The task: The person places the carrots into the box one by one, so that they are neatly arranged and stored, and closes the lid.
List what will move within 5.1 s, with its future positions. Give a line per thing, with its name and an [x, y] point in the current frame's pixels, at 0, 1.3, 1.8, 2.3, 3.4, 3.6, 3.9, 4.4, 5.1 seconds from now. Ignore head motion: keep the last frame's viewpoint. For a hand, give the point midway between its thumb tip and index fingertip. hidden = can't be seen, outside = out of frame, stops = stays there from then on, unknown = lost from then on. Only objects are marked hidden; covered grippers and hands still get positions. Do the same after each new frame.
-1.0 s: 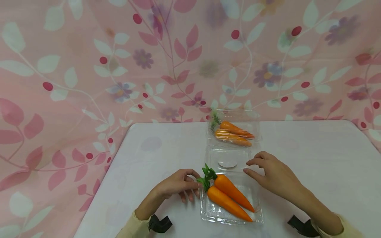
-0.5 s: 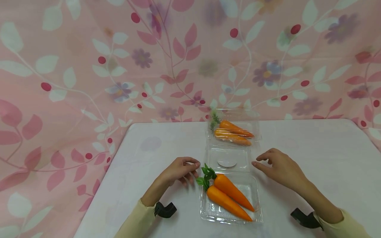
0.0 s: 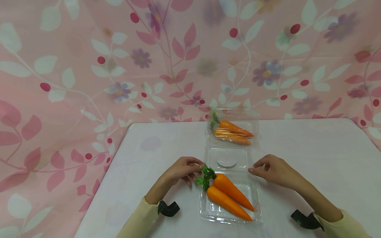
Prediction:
clear plastic clamshell box with carrots: [230, 188] [229, 191] [229, 184] [231, 179] [230, 181] [230, 182] [230, 184] stops
left hand: [202, 168] [202, 174] [203, 167] [202, 162] [201, 161] [201, 164] [201, 169] stops
right hand: [250, 172] [253, 179] [254, 174] [255, 169] [258, 169] [257, 169] [256, 170] [259, 185] [260, 204]

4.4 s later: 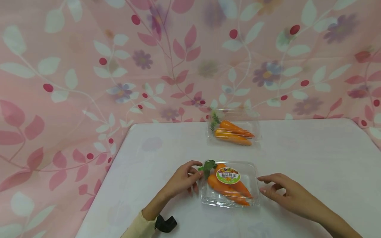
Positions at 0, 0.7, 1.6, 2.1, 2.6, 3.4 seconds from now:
clear plastic clamshell box with carrots: [230, 184] [231, 185] [232, 181] [231, 180] [232, 179] [234, 163]
left hand: [203, 171] [202, 172] [206, 195] [207, 198] [207, 195] [212, 180]
right hand: [259, 185] [260, 204] [260, 201] [261, 203] [260, 200] [260, 182]

